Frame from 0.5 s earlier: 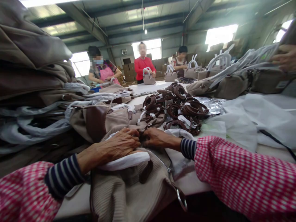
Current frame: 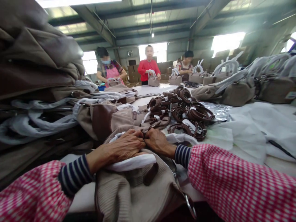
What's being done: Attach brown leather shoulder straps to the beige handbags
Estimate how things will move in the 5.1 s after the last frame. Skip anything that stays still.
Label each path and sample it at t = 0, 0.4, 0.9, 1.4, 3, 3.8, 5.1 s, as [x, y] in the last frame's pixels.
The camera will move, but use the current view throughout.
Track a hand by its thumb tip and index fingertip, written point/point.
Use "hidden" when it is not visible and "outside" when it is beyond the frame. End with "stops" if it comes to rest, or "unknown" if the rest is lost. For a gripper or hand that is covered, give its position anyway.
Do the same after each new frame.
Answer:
beige ribbed handbag: [136, 179] [140, 179] [138, 176] [134, 177] [135, 180] [136, 177] [136, 169]
left hand: [142, 147]/[143, 151] [142, 146]/[142, 149] [142, 147]/[143, 150] [146, 154]/[140, 155] [149, 146]/[148, 147] [148, 154]/[149, 151] [148, 152]/[147, 159]
right hand: [146, 140]/[146, 142] [145, 139]/[145, 140] [148, 143]/[146, 144] [149, 143]/[146, 141] [154, 155]/[153, 156] [152, 155]/[152, 157] [156, 154]/[148, 152]

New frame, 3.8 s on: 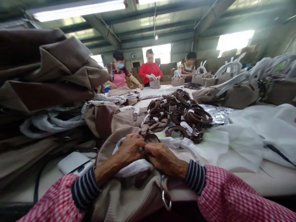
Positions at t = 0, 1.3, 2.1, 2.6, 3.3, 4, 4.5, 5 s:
beige ribbed handbag: [132, 176] [132, 168] [131, 166] [131, 167] [130, 168] [127, 163] [127, 163] [130, 169]
small green tag: hidden hidden hidden hidden [157, 134] [200, 135] [199, 134] [145, 146]
left hand: [145, 155]/[146, 152] [144, 153]/[144, 159] [143, 150]/[143, 157] [142, 151]/[142, 157] [142, 150]/[142, 157] [143, 150]/[141, 156] [143, 149]/[142, 156] [142, 152]/[141, 159]
right hand: [148, 156]/[147, 157] [152, 155]/[145, 153] [162, 135]/[160, 136] [163, 136]/[160, 136] [154, 129]/[159, 131] [195, 129]/[200, 133] [199, 127]/[203, 133] [146, 142]/[149, 147]

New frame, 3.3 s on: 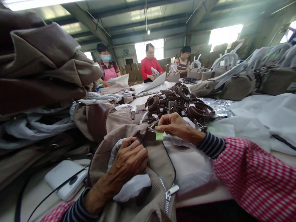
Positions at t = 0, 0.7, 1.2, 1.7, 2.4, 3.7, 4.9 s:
beige ribbed handbag: [132, 175] [128, 169] [128, 168] [132, 175] [133, 175] [134, 176] [136, 175]
small green tag: [159, 133] [205, 131] [205, 129] [147, 148] [146, 149] [145, 147] hidden
right hand: [156, 128]/[161, 129] [200, 124]/[204, 128] [205, 122]/[209, 128] [147, 142]/[151, 148] [147, 146]/[149, 149] [157, 155]/[151, 156] [161, 167]/[149, 162]

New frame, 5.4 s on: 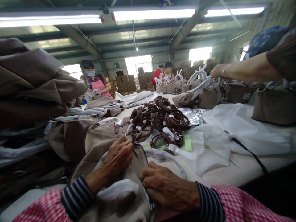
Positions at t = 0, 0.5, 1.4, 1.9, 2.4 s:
beige ribbed handbag: [118, 184] [116, 183] [116, 190] stops
coiled brown leather strap: [161, 142] [161, 141] [148, 130] [142, 138] [142, 138]
right hand: [142, 196]/[147, 200] [179, 139]/[168, 138] [153, 128]/[154, 130] [158, 137]/[157, 139] [163, 142]/[166, 146]

